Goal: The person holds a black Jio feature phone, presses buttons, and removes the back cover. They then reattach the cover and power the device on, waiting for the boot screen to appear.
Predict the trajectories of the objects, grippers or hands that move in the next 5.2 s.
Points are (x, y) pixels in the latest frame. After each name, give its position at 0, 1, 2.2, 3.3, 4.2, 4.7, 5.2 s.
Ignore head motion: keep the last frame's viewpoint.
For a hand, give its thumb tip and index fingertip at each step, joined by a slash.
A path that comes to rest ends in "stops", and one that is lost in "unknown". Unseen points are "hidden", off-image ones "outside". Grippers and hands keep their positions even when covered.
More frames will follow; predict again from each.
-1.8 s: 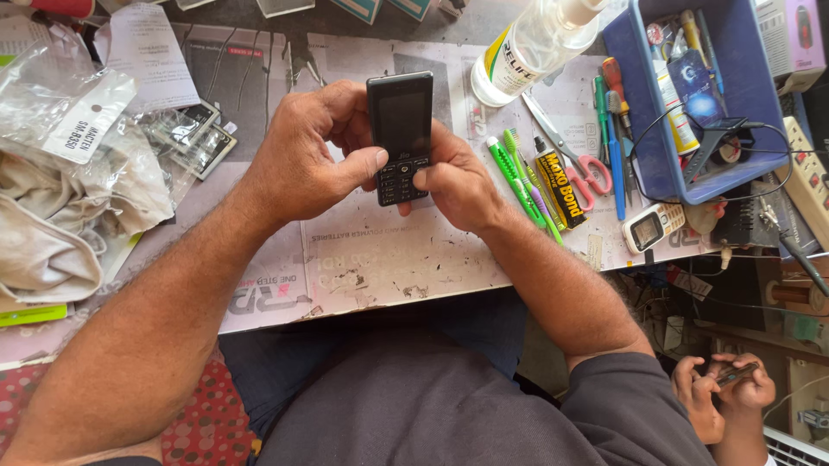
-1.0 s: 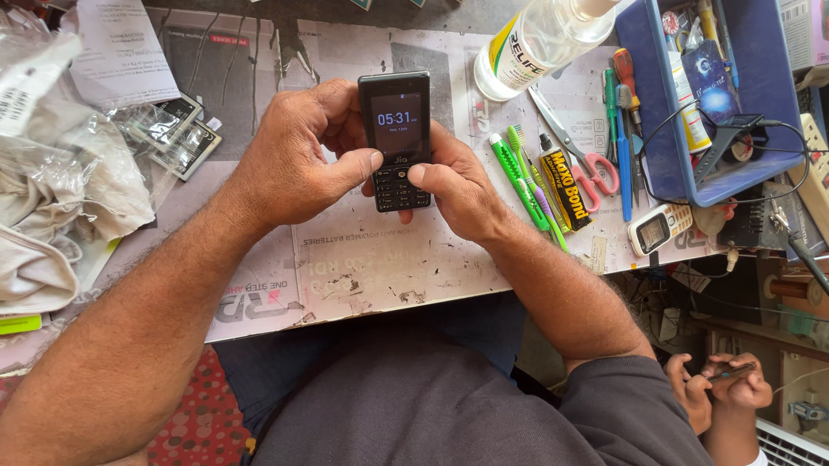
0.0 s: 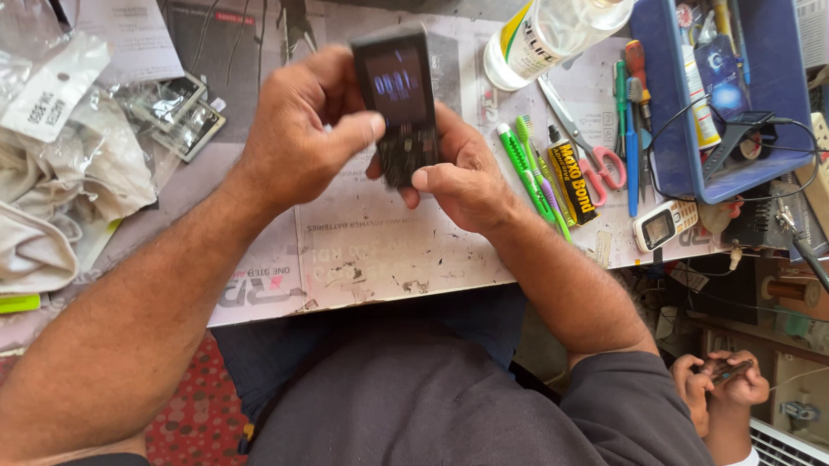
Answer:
black Jio feature phone: (400, 109) (399, 94) (393, 92) (394, 92) (395, 91) (393, 90) (379, 95)
left hand: (374, 122)/(388, 84) (369, 119)/(379, 67) (362, 117)/(373, 68) (362, 117)/(374, 65) (366, 119)/(372, 68) (365, 119)/(373, 70) (362, 108)/(369, 66)
right hand: (419, 177)/(389, 112) (408, 164)/(389, 107) (400, 161)/(385, 102) (403, 162)/(385, 104) (403, 162)/(386, 104) (404, 162)/(385, 106) (405, 162)/(373, 110)

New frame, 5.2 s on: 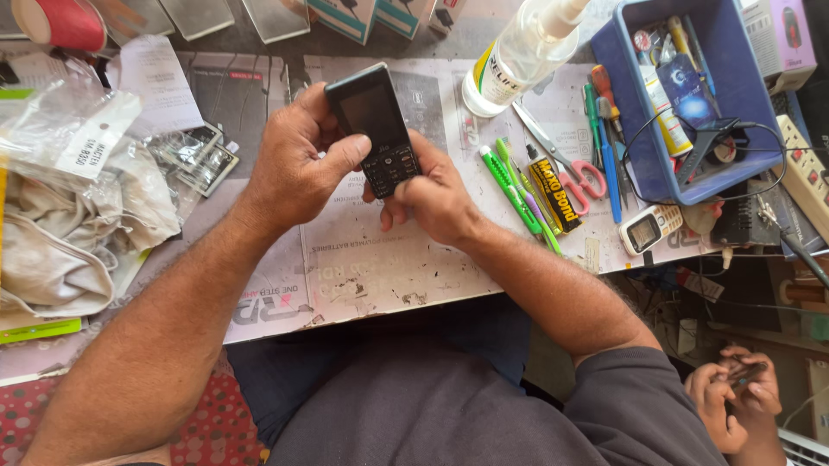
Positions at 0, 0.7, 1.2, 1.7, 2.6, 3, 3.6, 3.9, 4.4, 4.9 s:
black Jio feature phone: (376, 131) (384, 139) (383, 140) (383, 140) (385, 141) (386, 143) (385, 144) (380, 133) (387, 163) (399, 172)
left hand: (360, 144)/(364, 107) (369, 151)/(370, 119) (368, 150)/(371, 120) (370, 151)/(371, 118) (362, 158)/(373, 121) (359, 162)/(373, 121) (359, 164)/(375, 114) (358, 138)/(371, 102) (365, 181)/(352, 94) (379, 200)/(367, 98)
right hand: (403, 190)/(371, 145) (414, 173)/(373, 151) (409, 169)/(369, 147) (411, 171)/(369, 146) (415, 175)/(374, 150) (412, 181)/(372, 151) (414, 181)/(376, 153) (397, 187)/(373, 146) (405, 217)/(394, 166) (415, 227)/(398, 171)

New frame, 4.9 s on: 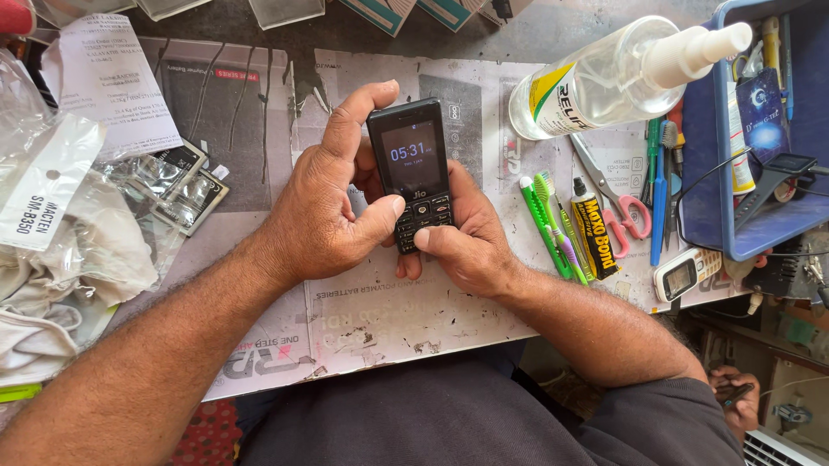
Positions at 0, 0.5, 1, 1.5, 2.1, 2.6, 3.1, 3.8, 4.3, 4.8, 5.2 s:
black Jio feature phone: (413, 175) (419, 178) (420, 172) (416, 151) (408, 151) (407, 146) (411, 144) (412, 137) stops
left hand: (388, 208)/(384, 86) (389, 215)/(395, 91) (389, 209)/(395, 89) (396, 176)/(381, 68) (388, 179)/(375, 78) (386, 171)/(378, 65) (386, 173)/(381, 63) (390, 166)/(370, 68) (396, 168)/(374, 71) stops
right hand: (425, 236)/(411, 167) (429, 242)/(415, 173) (429, 237)/(416, 168) (437, 231)/(423, 152) (446, 195)/(402, 151) (436, 203)/(400, 151) (431, 217)/(401, 141) (427, 221)/(408, 152) (428, 216)/(411, 156) (422, 205)/(411, 152) (421, 207)/(410, 155)

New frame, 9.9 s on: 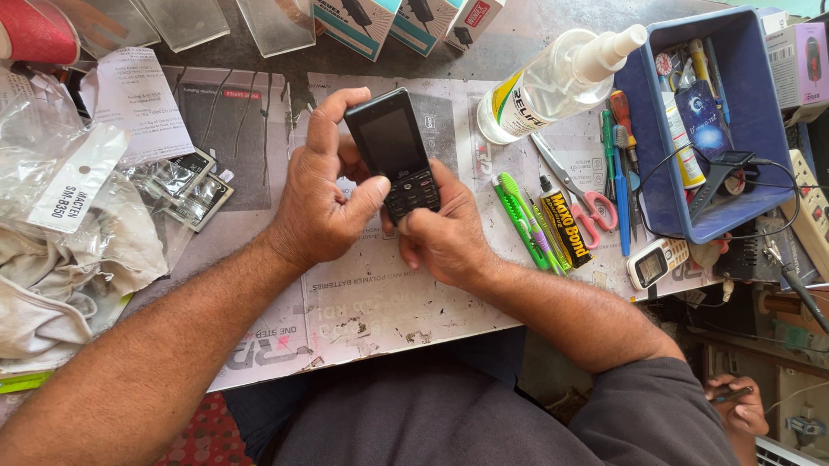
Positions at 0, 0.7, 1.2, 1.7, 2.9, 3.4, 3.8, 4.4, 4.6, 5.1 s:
black Jio feature phone: (394, 155) (392, 159) (392, 158) (391, 155) (400, 155) (395, 159) (402, 171) stops
left hand: (372, 186)/(359, 96) (370, 188)/(361, 96) (371, 187)/(363, 94) (377, 184)/(366, 85) (384, 182)/(373, 82) (381, 187)/(371, 89) (386, 202)/(377, 107) (379, 204)/(367, 109) (381, 206)/(371, 108) (382, 202)/(371, 103)
right hand: (408, 222)/(393, 173) (423, 190)/(386, 161) (421, 189)/(385, 154) (413, 192)/(381, 150) (409, 202)/(388, 154) (416, 197)/(383, 155) (415, 206)/(385, 171) (411, 207)/(384, 180) stops

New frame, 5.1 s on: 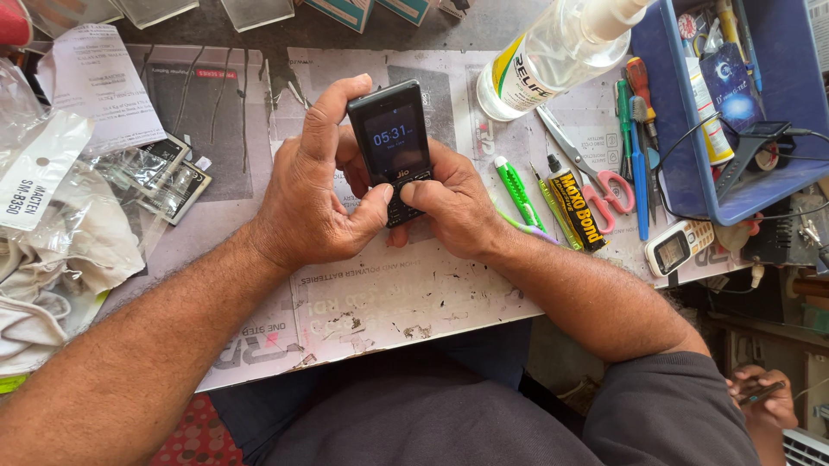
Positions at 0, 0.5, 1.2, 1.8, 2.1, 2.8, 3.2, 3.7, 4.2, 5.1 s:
black Jio feature phone: (394, 153) (394, 150) (401, 142) stops
left hand: (379, 189)/(361, 81) (377, 185)/(359, 74) (385, 185)/(356, 57) (387, 188)/(354, 55) (388, 184)/(356, 53) (383, 184)/(356, 55) stops
right hand: (411, 191)/(385, 164) (415, 196)/(381, 156) (418, 196)/(384, 144) (418, 194)/(381, 138) (425, 186)/(385, 136) (419, 200)/(382, 147) (408, 192)/(381, 143) (408, 189)/(381, 145) (406, 190)/(383, 147) (404, 196)/(386, 151)

